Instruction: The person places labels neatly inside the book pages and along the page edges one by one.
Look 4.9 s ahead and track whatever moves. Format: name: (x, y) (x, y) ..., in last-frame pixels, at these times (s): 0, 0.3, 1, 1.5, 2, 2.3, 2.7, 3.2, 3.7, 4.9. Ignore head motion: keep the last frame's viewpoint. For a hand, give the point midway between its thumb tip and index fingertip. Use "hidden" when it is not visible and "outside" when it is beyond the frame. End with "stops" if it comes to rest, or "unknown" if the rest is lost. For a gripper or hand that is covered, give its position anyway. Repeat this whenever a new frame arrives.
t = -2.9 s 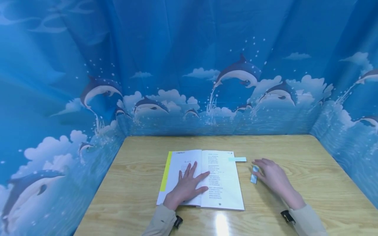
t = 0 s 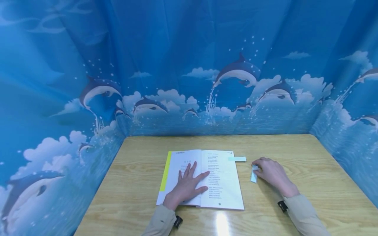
light blue sticky label: (255, 168) (256, 166) (256, 164) (257, 164) (256, 163) (257, 163) (257, 162) (257, 161) (257, 161) (260, 161)
right hand: (253, 169) (255, 168) (254, 168) (255, 167) (254, 168) (254, 169) (254, 167) (255, 165) (255, 164) (254, 161)

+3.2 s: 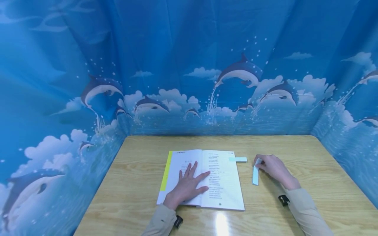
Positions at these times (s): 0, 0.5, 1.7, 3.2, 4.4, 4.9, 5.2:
light blue sticky label: (258, 162) (259, 162) (261, 161) (239, 166) (236, 170) (238, 172) (240, 171)
right hand: (256, 166) (256, 164) (255, 161) (234, 165) (233, 168) (232, 170) (236, 167)

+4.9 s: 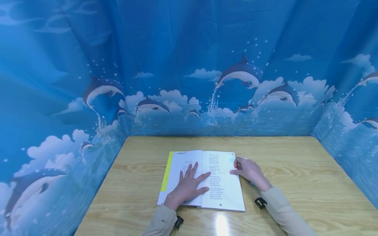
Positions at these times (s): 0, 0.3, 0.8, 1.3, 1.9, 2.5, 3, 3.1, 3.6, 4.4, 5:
right hand: (233, 171) (237, 167) (249, 167) (253, 178) (254, 177) (255, 172) stops

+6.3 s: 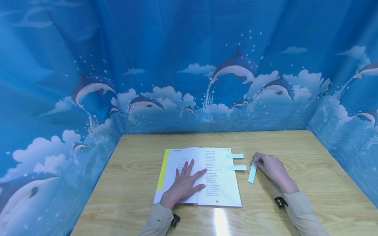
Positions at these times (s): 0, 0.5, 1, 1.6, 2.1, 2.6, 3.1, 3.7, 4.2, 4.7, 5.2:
light blue sticky label: (256, 161) (258, 160) (258, 160) (260, 168) (253, 172) (244, 177) (239, 180) (238, 180) (237, 181) stops
right hand: (254, 162) (254, 161) (253, 161) (253, 169) (245, 173) (237, 176) (233, 179) (232, 180) stops

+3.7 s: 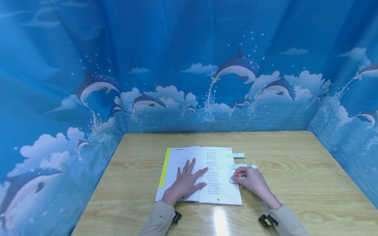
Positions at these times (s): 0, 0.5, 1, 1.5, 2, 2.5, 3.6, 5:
right hand: (233, 179) (232, 179) (232, 179) (231, 180) (231, 181) (231, 181) (232, 182) (239, 171)

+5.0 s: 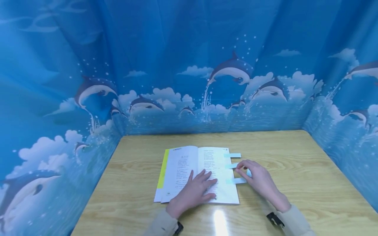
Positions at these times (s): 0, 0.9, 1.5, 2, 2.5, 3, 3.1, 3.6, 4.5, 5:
light blue sticky label: (233, 155) (233, 155) (233, 151) (232, 148) (231, 146) (222, 135) (220, 134) (200, 142) (165, 155) (165, 155)
light blue sticky label: (233, 166) (234, 165) (232, 160) hidden hidden hidden hidden hidden (163, 168) (163, 168)
light blue sticky label: (237, 181) (236, 178) hidden hidden hidden hidden hidden hidden (161, 181) (161, 181)
left hand: (216, 188) (219, 193) (213, 190) (210, 192) (211, 190) (204, 181) (201, 178) (185, 162) (196, 173) (201, 176)
right hand: (236, 170) (242, 161) (246, 160) (228, 170) (219, 171) (213, 173) (211, 173) (201, 174) (198, 183) (201, 185)

